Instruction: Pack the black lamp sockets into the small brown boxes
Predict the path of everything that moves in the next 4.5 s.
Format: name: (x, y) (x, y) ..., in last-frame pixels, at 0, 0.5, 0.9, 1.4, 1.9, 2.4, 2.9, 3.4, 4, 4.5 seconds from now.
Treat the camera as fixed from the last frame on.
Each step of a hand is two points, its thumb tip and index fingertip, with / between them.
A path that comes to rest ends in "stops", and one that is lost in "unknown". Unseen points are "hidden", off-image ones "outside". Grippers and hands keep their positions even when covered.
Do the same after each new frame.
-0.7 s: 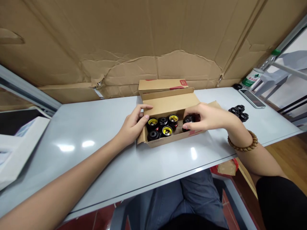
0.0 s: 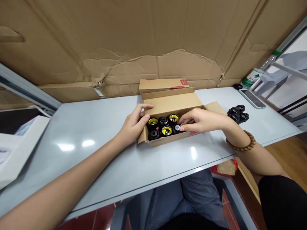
black lamp socket: hidden (224, 119) (222, 95) (178, 111) (177, 113) (176, 114) (176, 112) (175, 113) (178, 115) (179, 109)
right hand: (178, 129)/(183, 131) (223, 121)/(224, 121) (218, 95)/(217, 100) (173, 118)/(169, 110) (175, 120)/(166, 111) (175, 120)/(167, 112) (177, 118)/(167, 111) (176, 119)/(168, 112) (180, 119)/(170, 113) (180, 116)/(171, 106)

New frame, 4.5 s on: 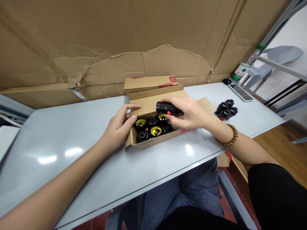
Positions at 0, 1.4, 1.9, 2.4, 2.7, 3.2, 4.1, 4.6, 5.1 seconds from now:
black lamp socket: (168, 108) (176, 110) (173, 109) (176, 108) (182, 109) (174, 117) stops
right hand: (169, 115)/(159, 105) (175, 113)/(170, 110) (172, 117)/(166, 109) (176, 113)/(170, 110) (177, 116)/(175, 106) (177, 123)/(170, 120) (177, 122)/(169, 116) (222, 99)/(222, 97) (209, 99)/(210, 99)

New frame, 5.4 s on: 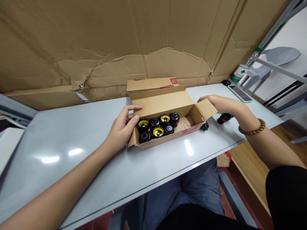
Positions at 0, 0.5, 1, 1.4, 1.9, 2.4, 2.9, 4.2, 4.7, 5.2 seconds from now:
black lamp socket: (205, 126) (209, 130) (202, 110) (183, 102) (183, 105) (182, 105) (184, 105) (187, 107) stops
right hand: (205, 111)/(202, 109) (208, 136)/(203, 129) (192, 122)/(187, 109) (175, 112)/(169, 95) (176, 116)/(169, 101) (176, 117)/(168, 99) (177, 115)/(177, 104) (175, 116)/(176, 108) (178, 114)/(174, 105) (176, 123)/(168, 104)

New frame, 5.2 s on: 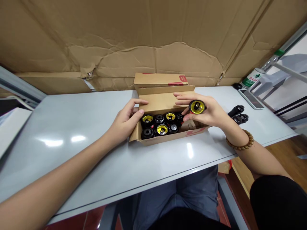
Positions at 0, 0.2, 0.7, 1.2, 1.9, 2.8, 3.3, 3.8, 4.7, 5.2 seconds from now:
right hand: (182, 122)/(176, 101) (181, 119)/(176, 104) (181, 119)/(178, 105) (181, 118)/(179, 104) (182, 118)/(178, 100) (182, 114)/(179, 88) (184, 111)/(187, 100) (187, 113)/(186, 103) (185, 118)/(181, 106) (184, 117)/(180, 104)

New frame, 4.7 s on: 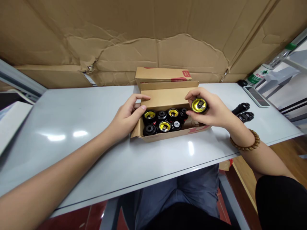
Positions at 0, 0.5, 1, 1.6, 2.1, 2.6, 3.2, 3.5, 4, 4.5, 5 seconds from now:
black lamp socket: (200, 106) (198, 106) (201, 105) (188, 123) stops
black lamp socket: (242, 109) (242, 109) (242, 109) (242, 109) (242, 109) (230, 94) (194, 99) (197, 96) (203, 94) (196, 97) (195, 99)
right hand: (188, 114)/(185, 102) (188, 113)/(183, 99) (191, 115)/(193, 103) (187, 125)/(189, 123) (230, 93)/(233, 92) (226, 96)/(226, 94) (185, 109)/(188, 99) (189, 108)/(185, 96) (194, 102)/(190, 96) (189, 109)/(186, 95) (190, 109)/(184, 96)

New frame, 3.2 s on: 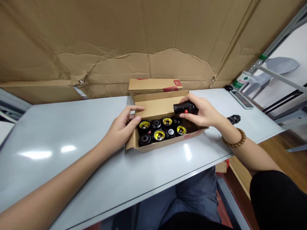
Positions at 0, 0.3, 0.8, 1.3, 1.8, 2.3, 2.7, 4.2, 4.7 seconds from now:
black lamp socket: (185, 108) (188, 106) (193, 105) (187, 106) (186, 108) (187, 111) (188, 112) (138, 125) (140, 128)
right hand: (179, 116)/(181, 106) (182, 115)/(178, 103) (186, 109)/(182, 103) (182, 116)/(178, 103) (183, 116)/(177, 104) (184, 117)/(176, 111) (184, 119)/(175, 111) (184, 122)/(174, 107) (186, 119)/(180, 104)

